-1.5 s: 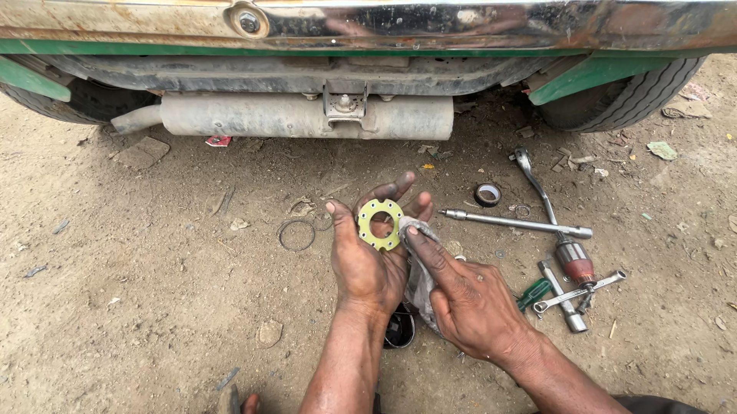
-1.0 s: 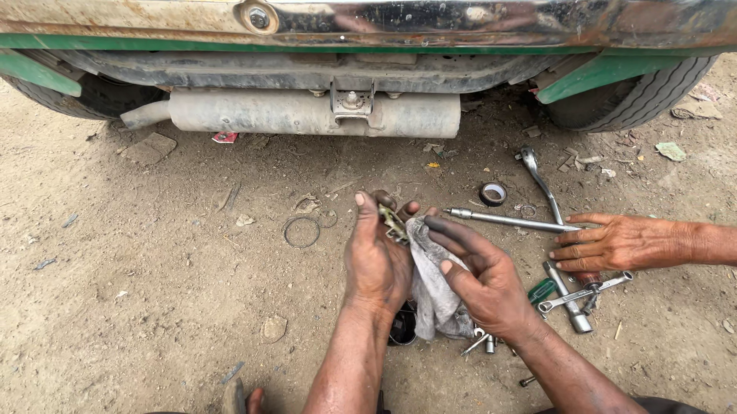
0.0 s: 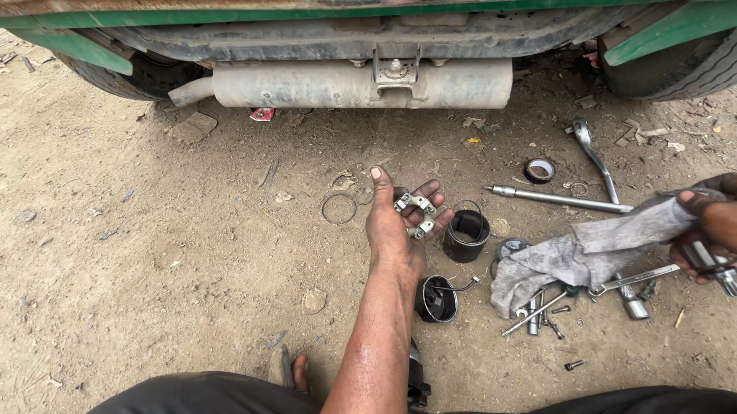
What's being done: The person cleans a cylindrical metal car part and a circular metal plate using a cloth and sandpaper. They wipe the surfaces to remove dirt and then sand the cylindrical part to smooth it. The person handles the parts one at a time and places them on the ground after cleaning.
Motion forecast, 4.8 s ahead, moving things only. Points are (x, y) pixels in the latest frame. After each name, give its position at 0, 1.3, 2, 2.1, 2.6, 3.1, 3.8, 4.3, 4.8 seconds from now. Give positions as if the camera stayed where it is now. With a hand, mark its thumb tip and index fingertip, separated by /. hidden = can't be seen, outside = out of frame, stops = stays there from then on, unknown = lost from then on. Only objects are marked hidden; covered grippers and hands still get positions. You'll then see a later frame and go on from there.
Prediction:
circular metal brush plate: (416, 215) (438, 198) (439, 212) (444, 217) (441, 214) (448, 227) (450, 216) (451, 208) (443, 206)
grey cloth: (587, 251) (473, 234) (469, 210) (475, 219) (464, 216) (531, 223) (497, 266) (468, 243) (446, 248)
left hand: (379, 176)/(403, 188) (405, 166)/(427, 162) (410, 179)/(467, 182) (402, 176)/(467, 179) (411, 181)/(463, 184) (397, 166)/(439, 156) (476, 185)/(482, 167) (415, 182)/(474, 167) (397, 182)/(455, 159)
right hand: (675, 194)/(662, 236) (471, 242)/(467, 210) (462, 254)/(449, 229) (465, 257)/(450, 236) (457, 253)/(448, 232) (591, 174)/(559, 160) (503, 201)/(499, 200) (479, 264)/(486, 217) (466, 257)/(458, 231)

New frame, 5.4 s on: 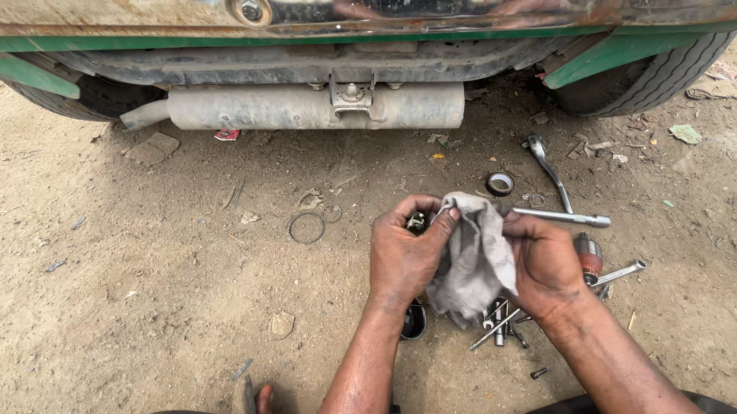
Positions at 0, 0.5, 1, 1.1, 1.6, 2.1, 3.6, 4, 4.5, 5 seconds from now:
circular metal brush plate: (417, 222) (417, 222) (382, 218) (362, 222) hidden hidden (442, 224) (369, 220) (322, 314) (318, 310)
grey cloth: (472, 255) (476, 263) (456, 287) (456, 287) (456, 287) (456, 287) (469, 247) (534, 220) (610, 239) (437, 231)
left hand: (461, 221)/(452, 216) (389, 190)/(411, 176) (361, 186)/(375, 175) (322, 188)/(343, 180) (174, 217)/(206, 184) (288, 199)/(291, 150) (421, 195)/(433, 180) (361, 187)/(351, 182) (341, 298)/(327, 274) (412, 218)/(423, 194)
right hand: (503, 229)/(481, 224) (457, 260)/(449, 246) (530, 307)/(519, 294) (549, 327)/(530, 300) (610, 391)/(589, 324) (526, 351)/(526, 285) (499, 218)/(485, 214) (529, 207)/(541, 200) (591, 187)/(612, 188) (564, 243)/(572, 227)

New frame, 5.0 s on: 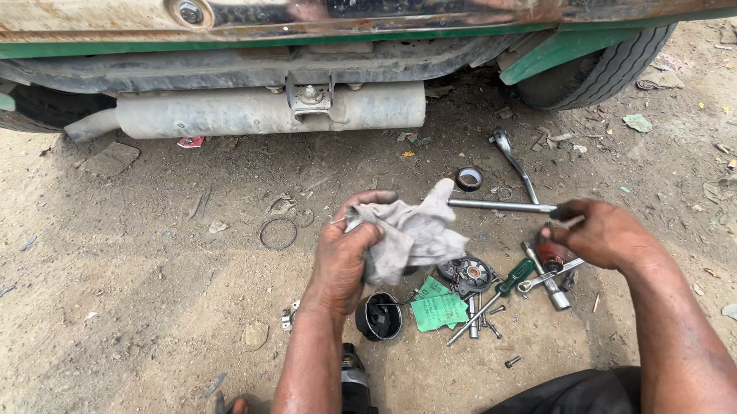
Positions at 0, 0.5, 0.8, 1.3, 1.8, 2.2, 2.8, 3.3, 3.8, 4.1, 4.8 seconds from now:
grey cloth: (409, 233) (446, 350) (437, 402) stops
red and silver cylindrical armature: (552, 252) (546, 238) (466, 239) (330, 244) (337, 243) (380, 276) (389, 260) (399, 259) (383, 278) (369, 262) (354, 262)
small red sandpaper piece with green back: hidden hidden hidden (435, 275) (438, 229) (426, 230) (438, 264) (448, 262) (429, 241) (450, 228) (405, 270)
left hand: (383, 222)/(393, 197) (462, 299)/(468, 294) (434, 220)/(433, 212) (300, 197)/(317, 205) (296, 191)/(322, 201) (415, 233)/(410, 226) (427, 264)/(423, 251) (436, 262)/(434, 251) (419, 244)/(415, 236) (357, 217)/(365, 208) (335, 213)/(341, 198)
right hand: (534, 236)/(540, 220) (527, 237)/(556, 249) (505, 212)/(510, 223) (449, 284)/(447, 278) (447, 228)/(438, 219) (447, 224)/(433, 212) (526, 212)/(530, 212) (476, 207)/(470, 214) (501, 217)/(490, 200) (447, 227)/(438, 217) (399, 267)/(391, 247)

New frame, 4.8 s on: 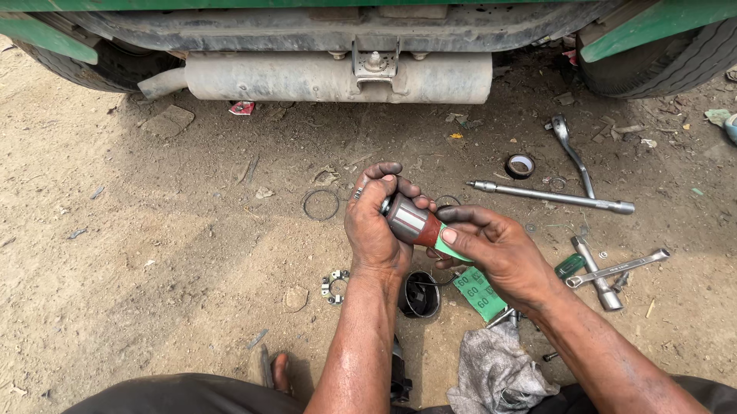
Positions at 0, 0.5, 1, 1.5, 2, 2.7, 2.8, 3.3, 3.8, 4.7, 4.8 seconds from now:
red and silver cylindrical armature: (413, 223) (437, 235) (447, 242) (448, 235) (458, 233) (450, 253) (446, 270) (450, 270) (441, 267) (419, 222) (423, 220)
small red sandpaper piece with green back: (451, 244) (461, 256) (466, 264) hidden hidden hidden hidden hidden hidden (479, 249) (469, 242)
left hand: (388, 180)/(394, 166) (437, 186)/(444, 185) (452, 174)/(462, 208) (419, 175)/(437, 193) (420, 165)/(439, 188) (449, 188)/(454, 224) (452, 211)/(452, 251) (442, 213)/(451, 244) (440, 204)/(456, 223) (376, 167)/(396, 188) (377, 168)/(398, 188)
right hand: (447, 240)/(437, 221) (446, 274)/(446, 259) (435, 277)/(448, 271) (452, 254)/(463, 245) (460, 244)/(471, 238) (449, 304)/(459, 305) (447, 336)/(464, 333) (447, 342)/(466, 338) (438, 315)/(456, 316) (472, 261)/(478, 231) (454, 257)/(467, 220)

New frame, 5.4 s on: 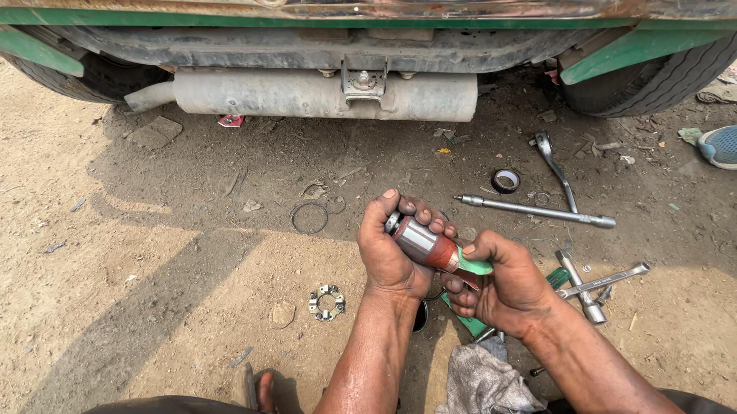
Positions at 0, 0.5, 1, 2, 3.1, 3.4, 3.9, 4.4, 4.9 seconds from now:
red and silver cylindrical armature: (423, 243) (418, 244) (413, 239) (417, 239) (406, 237) (404, 233) (402, 237) (407, 244) (399, 240)
small red sandpaper piece with green back: (471, 267) (463, 274) (467, 264) (459, 277) (461, 273) (462, 269) (460, 267) (451, 275) (462, 264)
left hand: (390, 192)/(403, 209) (387, 193)/(401, 212) (376, 193)/(390, 209) (379, 189)/(394, 207) (373, 188)/(386, 205) (371, 186)/(384, 204) (370, 187)/(385, 204) (371, 190)/(385, 208) (364, 188)/(378, 207)
right hand: (467, 254)/(445, 259) (459, 250)/(454, 265) (455, 259)/(455, 248) (452, 246)/(445, 243) (436, 269)/(450, 256) (443, 270)/(450, 258) (435, 262)/(447, 255) (453, 241)/(445, 251) (437, 266)/(443, 259)

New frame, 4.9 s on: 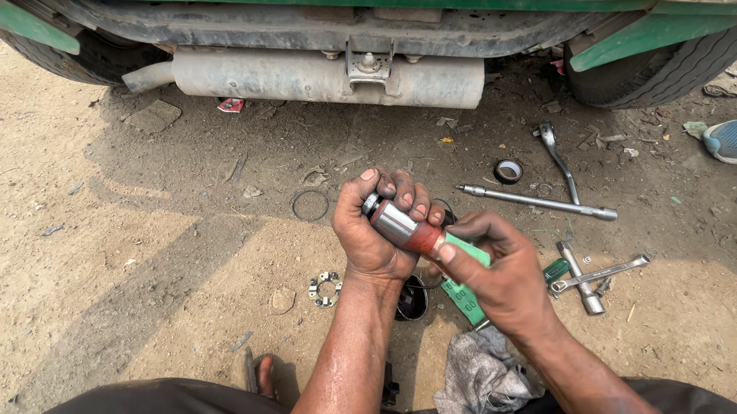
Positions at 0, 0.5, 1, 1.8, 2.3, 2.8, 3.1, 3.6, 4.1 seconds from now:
red and silver cylindrical armature: (403, 227) (399, 227) (417, 219) (410, 214) (408, 219) (409, 217) (410, 219) (419, 224) (418, 227)
small red sandpaper piece with green back: (466, 252) (454, 266) (465, 258) (452, 252) (456, 246) (480, 234) (462, 257) (467, 265) (467, 261)
left hand: (369, 173)/(383, 193) (369, 176)/(384, 195) (366, 152)/(396, 179) (351, 157)/(385, 184) (349, 160)/(383, 186) (335, 160)/(377, 185) (340, 163)/(383, 188) (353, 163)/(392, 189) (352, 166)/(391, 192)
right hand: (441, 253)/(446, 247) (432, 267)/(449, 249) (440, 264)/(456, 244) (432, 255)/(446, 237) (441, 240)/(448, 241) (459, 233)/(463, 217) (438, 262)/(445, 239) (449, 253)/(459, 249) (445, 245)/(457, 243)

